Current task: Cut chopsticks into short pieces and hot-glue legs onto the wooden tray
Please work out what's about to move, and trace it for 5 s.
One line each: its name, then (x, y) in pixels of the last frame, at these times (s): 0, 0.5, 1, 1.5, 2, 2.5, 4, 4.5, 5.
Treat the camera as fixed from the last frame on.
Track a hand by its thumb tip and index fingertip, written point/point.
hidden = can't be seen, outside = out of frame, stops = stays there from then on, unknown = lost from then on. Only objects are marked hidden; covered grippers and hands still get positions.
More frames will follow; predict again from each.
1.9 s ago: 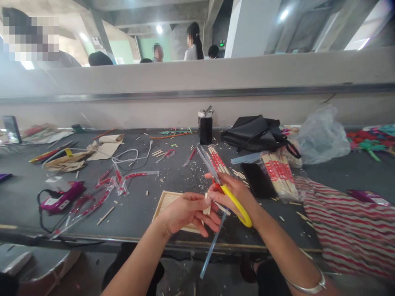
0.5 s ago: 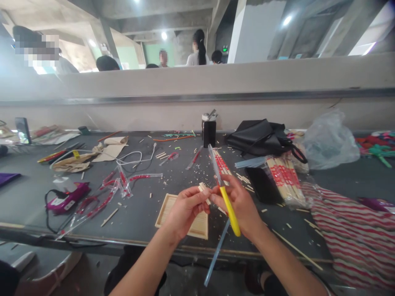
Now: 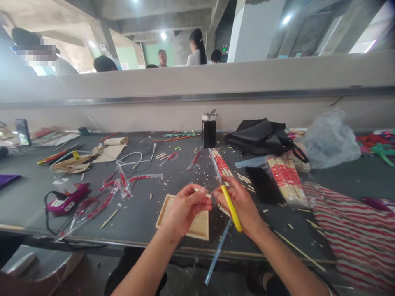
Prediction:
scissors with yellow and red handles: (223, 185) (223, 200) (218, 203) (218, 205) (219, 205) (225, 207) (237, 205) (226, 208) (226, 192)
bunch of short chopstick pieces: (204, 194) (197, 187) (198, 190) (199, 192) (200, 194) (203, 193) (204, 189) (193, 186) (183, 183)
left hand: (206, 190)/(203, 191) (195, 184)/(194, 185) (198, 188)/(193, 190) (200, 187)/(196, 191) (200, 189)/(198, 192) (207, 192)/(209, 194) (205, 191)/(209, 196) (209, 195)/(211, 199) (186, 177)/(190, 180)
right hand: (213, 193)/(217, 180) (215, 206)/(219, 188) (214, 213)/(216, 194) (212, 215)/(213, 193) (216, 208)/(214, 193) (218, 211)/(216, 196) (228, 202)/(224, 190) (230, 210)/(219, 199) (223, 194)/(220, 186)

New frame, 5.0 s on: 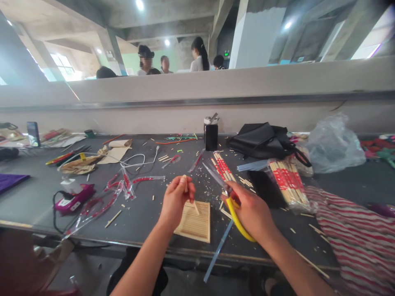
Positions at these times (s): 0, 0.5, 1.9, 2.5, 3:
scissors with yellow and red handles: (227, 194) (192, 207) outside hidden outside
bunch of short chopstick pieces: (185, 184) (157, 181) (207, 284) hidden outside
left hand: (188, 179)/(192, 182) (156, 175)/(157, 177) (209, 270)/(219, 267) unknown
right hand: (225, 197)/(221, 188) (200, 213)/(191, 207) outside/(264, 289) unknown

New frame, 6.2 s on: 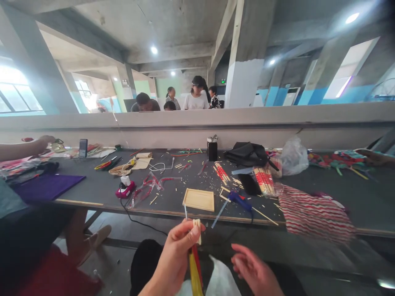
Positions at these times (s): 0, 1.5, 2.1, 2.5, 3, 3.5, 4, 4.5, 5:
scissors with yellow and red handles: (193, 255) (235, 179) (238, 184) (239, 196) (239, 194) (234, 206) (227, 204) stops
bunch of short chopstick pieces: (197, 230) (215, 179) (220, 182) (213, 178) (209, 181) (207, 184) (206, 190) (207, 193) (208, 195)
left hand: (199, 228)/(203, 229) (218, 174)/(216, 176) (224, 176)/(228, 180) (220, 179)/(219, 180) (213, 181)/(215, 187) (214, 184)/(212, 187) (213, 193)/(214, 194) (212, 195)/(213, 199) (213, 197)/(217, 197)
right hand: (232, 254)/(228, 246) (222, 186)/(228, 172) (225, 190)/(230, 178) (231, 199)/(231, 184) (238, 195)/(230, 191) (228, 211)/(223, 195) (221, 218)/(219, 194) (228, 213)/(218, 191) (237, 213)/(218, 193)

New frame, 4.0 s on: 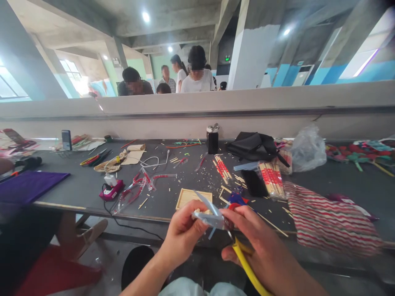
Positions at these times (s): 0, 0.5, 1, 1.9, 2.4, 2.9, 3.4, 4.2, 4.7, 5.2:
scissors with yellow and red handles: (228, 229) (229, 232) (228, 232) (228, 234) (239, 229) (232, 231) (233, 235) (238, 231) (238, 232) (226, 232)
bunch of short chopstick pieces: (199, 214) (200, 217) (202, 220) (200, 227) (198, 209) (202, 217) (205, 222) (210, 224) (198, 210) (197, 216)
left hand: (209, 220)/(211, 218) (208, 222)/(210, 225) (210, 224)/(214, 223) (205, 227)/(215, 228) (202, 210)/(211, 212) (205, 223)/(209, 229) (208, 224)/(214, 235) (213, 229)/(218, 239) (204, 213)/(208, 216) (203, 217)/(208, 219)
right hand: (220, 248)/(218, 216) (230, 241)/(216, 212) (242, 240)/(216, 214) (236, 242)/(217, 223) (237, 227)/(225, 212) (244, 236)/(216, 214) (245, 240)/(217, 218) (240, 228)/(226, 218) (236, 232)/(226, 216) (233, 233)/(218, 215)

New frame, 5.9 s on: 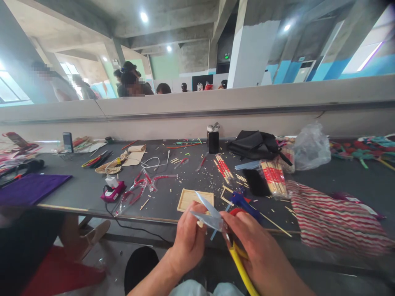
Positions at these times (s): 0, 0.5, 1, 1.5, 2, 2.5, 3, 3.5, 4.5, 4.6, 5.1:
scissors with yellow and red handles: (226, 233) (233, 230) (247, 223) (247, 223) (245, 220) (245, 223) (247, 227) (238, 235) (236, 241) stops
bunch of short chopstick pieces: (201, 221) (204, 216) (209, 220) (215, 219) (217, 215) (215, 212) (206, 207) (205, 212) (208, 222) stops
left hand: (204, 221)/(213, 220) (207, 214)/(211, 219) (211, 209)/(219, 221) (219, 209)/(227, 218) (221, 207)/(231, 218) (222, 210)/(230, 226) (216, 207)/(217, 217) (212, 214)/(216, 218) (210, 223)/(214, 234) (208, 221)/(213, 234) (210, 223)/(212, 232)
right hand: (240, 240)/(220, 215) (239, 230)/(226, 217) (226, 233)/(230, 209) (224, 229)/(232, 205) (224, 228)/(231, 204) (227, 228)/(229, 207) (229, 236)/(230, 212) (227, 242)/(225, 216) (226, 249)/(223, 222) stops

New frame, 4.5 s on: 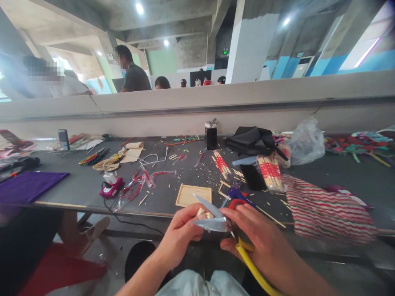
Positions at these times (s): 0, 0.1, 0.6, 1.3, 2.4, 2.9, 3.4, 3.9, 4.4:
scissors with yellow and red handles: (231, 231) (231, 231) (232, 231) (238, 237) (251, 230) (262, 231) (276, 220) (281, 232) (255, 240)
bunch of short chopstick pieces: (205, 214) (205, 214) (206, 213) (211, 217) (211, 204) (230, 200) (252, 199) (257, 210) (226, 218)
left hand: (207, 214)/(211, 225) (204, 212)/(210, 225) (207, 214)/(208, 223) (216, 225)/(213, 232) (216, 207)/(216, 212) (235, 204)/(233, 207) (260, 203)/(254, 207) (266, 216)/(260, 219) (232, 224)/(227, 226)
right hand: (222, 239)/(219, 214) (222, 239)/(219, 214) (225, 238)/(219, 215) (241, 233)/(228, 221) (242, 228)/(238, 216) (256, 229)/(250, 211) (273, 221)/(263, 203) (291, 235)/(273, 214) (266, 241)/(246, 225)

